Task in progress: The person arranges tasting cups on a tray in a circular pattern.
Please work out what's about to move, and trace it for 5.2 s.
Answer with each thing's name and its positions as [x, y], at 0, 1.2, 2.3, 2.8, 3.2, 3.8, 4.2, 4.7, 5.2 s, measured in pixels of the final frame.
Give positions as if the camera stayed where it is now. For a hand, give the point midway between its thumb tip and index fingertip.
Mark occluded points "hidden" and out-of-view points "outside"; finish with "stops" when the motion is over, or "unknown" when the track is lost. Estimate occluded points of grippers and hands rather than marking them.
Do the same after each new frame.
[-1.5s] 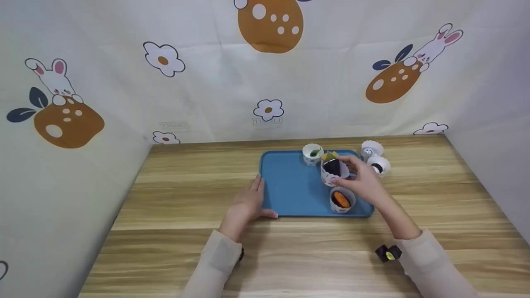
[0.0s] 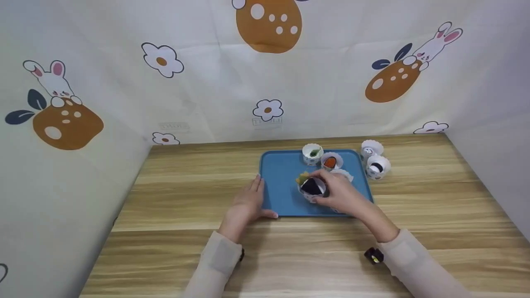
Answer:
right hand: [307, 190] [309, 197] [314, 198] [318, 197] [323, 193] [332, 186] [339, 181] [348, 174] [357, 169]

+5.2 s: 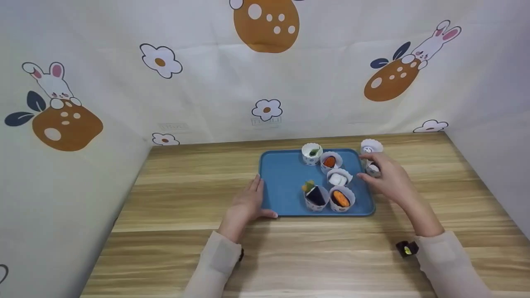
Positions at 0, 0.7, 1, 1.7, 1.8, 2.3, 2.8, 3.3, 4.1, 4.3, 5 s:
right hand: [356, 168] [368, 160] [370, 159] [373, 160] [373, 160] [374, 164] [373, 168] [374, 168] [375, 166] stops

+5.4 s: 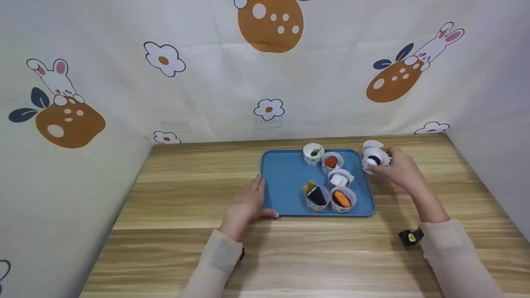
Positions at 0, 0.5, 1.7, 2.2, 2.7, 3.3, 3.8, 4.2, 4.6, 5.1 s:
paper cup with black-banded white sushi: [375, 161] [368, 159] [341, 159] [318, 161] [302, 169] [295, 179] stops
right hand: [372, 161] [365, 159] [336, 160] [313, 162] [297, 170] [291, 179] [293, 183] [294, 183] [295, 181] [300, 179]

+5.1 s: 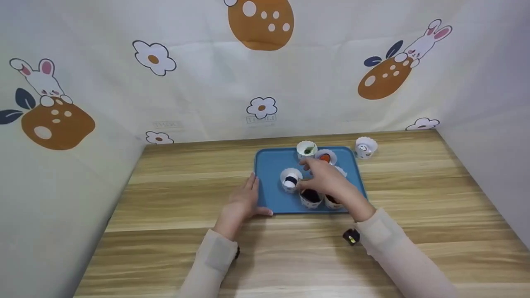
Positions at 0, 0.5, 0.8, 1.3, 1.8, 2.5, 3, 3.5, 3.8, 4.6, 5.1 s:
right hand: [294, 177] [303, 173] [310, 170] [324, 165] [335, 159] [351, 154] [359, 148] [365, 144] [367, 141] [364, 144] [363, 147]

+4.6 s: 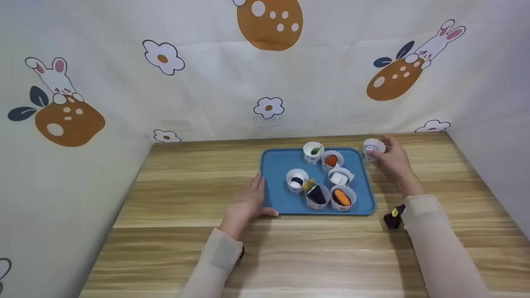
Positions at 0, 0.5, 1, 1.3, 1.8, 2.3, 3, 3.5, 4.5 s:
paper cup with smiley rice ball: [373, 149] [374, 149] [374, 149] [373, 147] [369, 144] [360, 141] [338, 139] [318, 145] [295, 159]
right hand: [372, 145] [371, 149] [371, 150] [371, 149] [367, 145] [358, 142] [336, 141] [314, 148] [292, 160]

